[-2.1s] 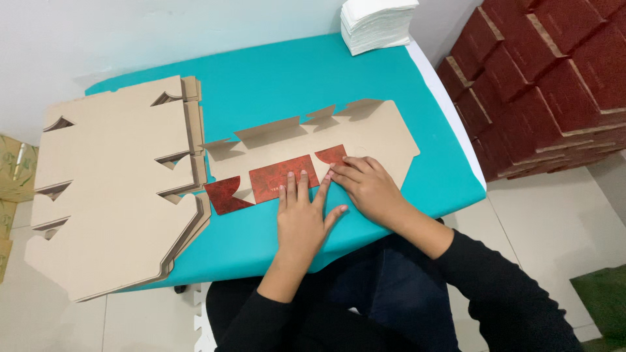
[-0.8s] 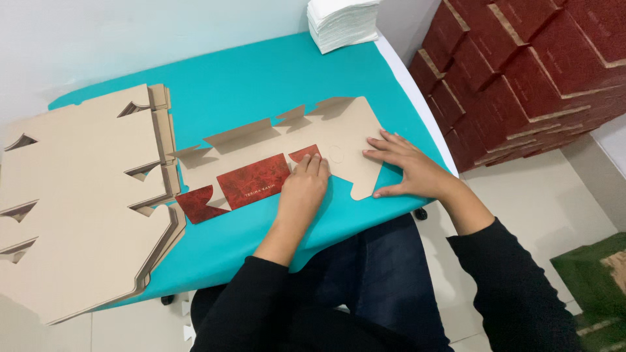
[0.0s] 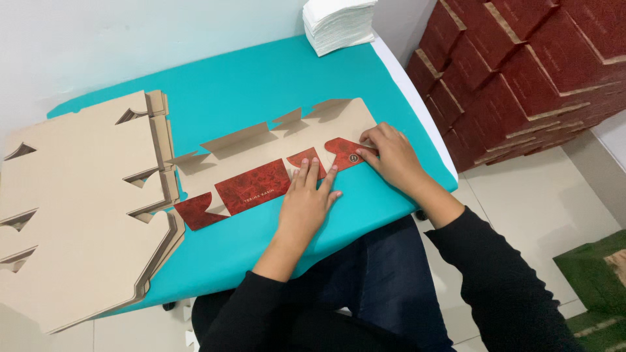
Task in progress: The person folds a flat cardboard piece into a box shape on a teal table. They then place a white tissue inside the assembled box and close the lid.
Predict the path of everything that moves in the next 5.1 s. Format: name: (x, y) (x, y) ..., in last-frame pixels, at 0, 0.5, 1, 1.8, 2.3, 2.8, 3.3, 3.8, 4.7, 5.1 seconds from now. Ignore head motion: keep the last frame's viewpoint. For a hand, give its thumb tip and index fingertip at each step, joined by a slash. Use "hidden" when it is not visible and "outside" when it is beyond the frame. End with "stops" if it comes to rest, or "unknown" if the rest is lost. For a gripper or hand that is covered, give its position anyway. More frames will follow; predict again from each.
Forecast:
red and brown cardboard box: (276, 156) (276, 156) (279, 157) (275, 156) (284, 139) (261, 165) (270, 139) stops
left hand: (341, 191)/(335, 167) (343, 194)/(334, 168) (343, 195)/(336, 168) (343, 209)/(333, 167) (345, 227)/(328, 172) (288, 254)/(282, 211) (282, 228)/(279, 201) (276, 217)/(272, 201) (268, 218)/(273, 203) (260, 225)/(275, 208)
right hand: (359, 154)/(362, 143) (374, 160)/(369, 162) (392, 136)/(384, 139) (366, 154)/(369, 144) (334, 210)/(332, 180) (335, 231)/(328, 208) (315, 221)/(306, 206) (309, 206)/(297, 199) (306, 229)/(292, 214) (334, 213)/(319, 206)

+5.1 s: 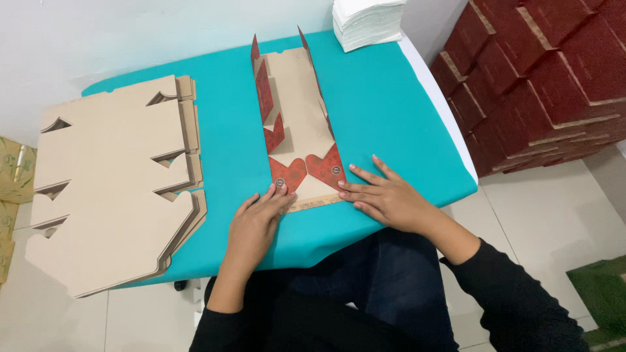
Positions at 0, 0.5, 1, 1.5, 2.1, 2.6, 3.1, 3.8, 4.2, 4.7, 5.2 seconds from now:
red and brown cardboard box: (298, 122) (296, 123) (289, 127) (283, 128) (288, 127) (293, 135) (307, 136) (314, 140) (309, 133) (307, 122) (310, 121)
left hand: (280, 210)/(295, 195) (264, 184)/(260, 162) (274, 202)/(277, 161) (323, 188)/(315, 164) (221, 131)/(190, 116) (241, 193)/(198, 157) (256, 173)/(245, 173) (255, 169)/(244, 169) (263, 165)/(258, 154) (262, 160)/(265, 146) (275, 161)/(276, 136)
right hand: (354, 204)/(339, 196) (350, 183)/(346, 170) (348, 170)/(327, 149) (340, 183)/(340, 158) (334, 178)/(328, 156) (368, 131)/(362, 93) (289, 161)/(287, 150) (286, 166)/(284, 156) (297, 148)/(293, 141) (301, 141)/(296, 138) (300, 140)/(295, 137)

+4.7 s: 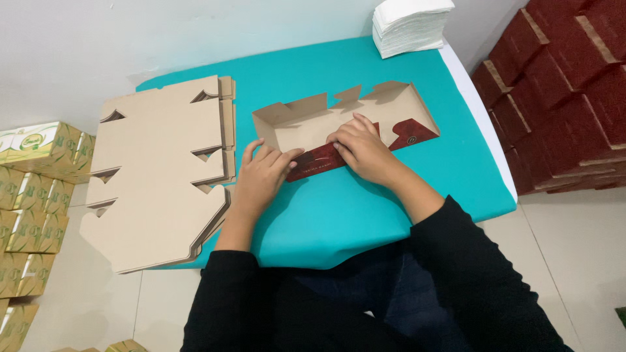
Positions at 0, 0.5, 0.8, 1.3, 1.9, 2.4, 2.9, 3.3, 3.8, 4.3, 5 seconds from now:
red and brown cardboard box: (342, 129) (345, 128) (344, 126) (342, 127) (339, 116) (336, 114) (322, 112) (323, 111) (325, 112) (317, 113) (317, 111)
left hand: (296, 163)/(299, 149) (308, 165)/(311, 141) (304, 154)/(310, 144) (304, 152)/(305, 143) (309, 157)/(305, 150) (309, 159)/(306, 153) (305, 155)/(305, 152) (308, 156)/(306, 154) (316, 159)/(312, 157) (323, 164)/(317, 161) (320, 169)/(315, 155)
right hand: (334, 147)/(330, 144) (334, 146)/(329, 143) (349, 130)/(340, 116) (372, 137)/(374, 129) (329, 144)/(329, 150) (318, 147)/(322, 138) (312, 153)/(312, 155) (322, 155)/(323, 159) (334, 154)/(325, 156) (337, 143)/(342, 123) (330, 140)/(335, 124)

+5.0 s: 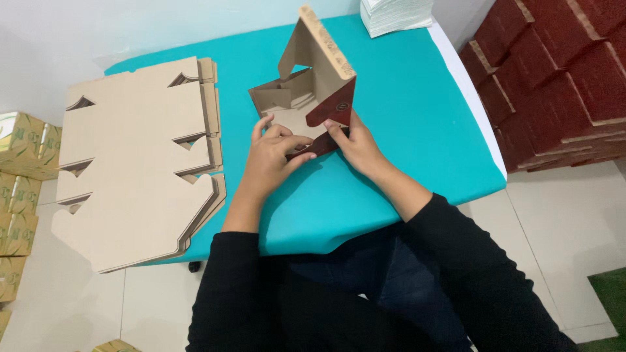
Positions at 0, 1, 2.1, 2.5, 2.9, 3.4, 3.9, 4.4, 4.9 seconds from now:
red and brown cardboard box: (309, 94) (302, 97) (318, 125) (299, 109) (299, 108) (291, 101) stops
left hand: (314, 155)/(309, 140) (314, 144)/(312, 140) (283, 130)/(275, 130) (278, 138)/(258, 141) (315, 164)/(316, 150) (300, 134)/(292, 132) (303, 133)/(296, 129) (307, 135)/(302, 130) (309, 134)/(305, 136)
right hand: (324, 124)/(328, 108) (323, 124)/(329, 100) (357, 97)/(363, 78) (332, 152)/(329, 149) (338, 141)/(337, 139) (363, 126)/(359, 126) (355, 124)/(354, 120) (345, 130)/(341, 126) (328, 134)/(324, 128)

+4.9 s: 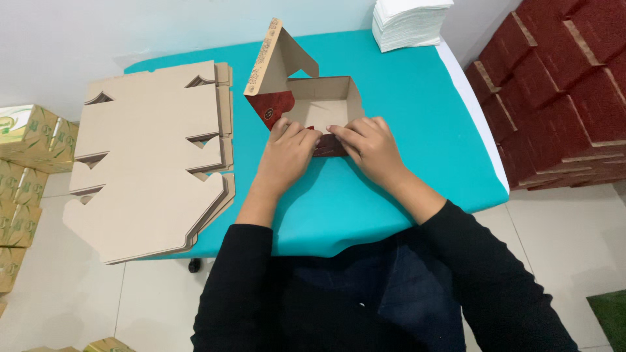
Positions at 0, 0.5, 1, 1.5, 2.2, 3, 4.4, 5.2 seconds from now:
red and brown cardboard box: (305, 101) (301, 101) (299, 98) (288, 108) (292, 100) (296, 97) (306, 95) (305, 93)
left hand: (319, 137)/(315, 139) (309, 139)/(318, 121) (309, 137)/(315, 112) (268, 139)/(272, 120) (303, 142)/(304, 140) (312, 134)/(320, 121) (312, 137)/(318, 137) (315, 133)/(317, 128)

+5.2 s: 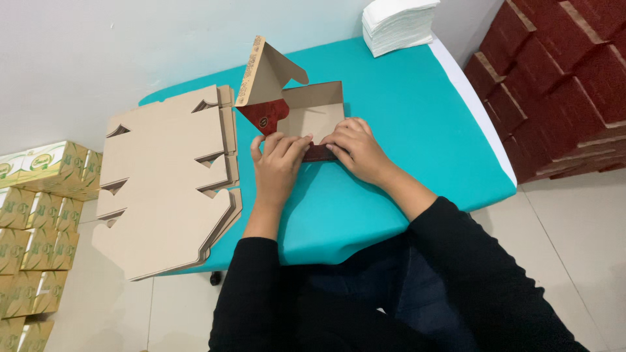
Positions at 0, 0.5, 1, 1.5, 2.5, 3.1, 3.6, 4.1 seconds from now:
red and brown cardboard box: (295, 108) (293, 108) (296, 108) (297, 106) (306, 105) (299, 112) (305, 111) (307, 117)
left hand: (308, 144)/(309, 140) (304, 151)/(309, 143) (307, 150)/(311, 151) (304, 147)/(307, 147) (316, 156)/(308, 134) (292, 145)/(282, 146) (269, 108)/(236, 92) (276, 111)/(264, 90)
right hand: (326, 146)/(323, 144) (328, 145)/(325, 141) (328, 146)/(323, 143) (327, 145)/(322, 142) (332, 145)/(327, 138) (325, 99)/(346, 58) (335, 94)/(334, 63) (346, 104)/(342, 77)

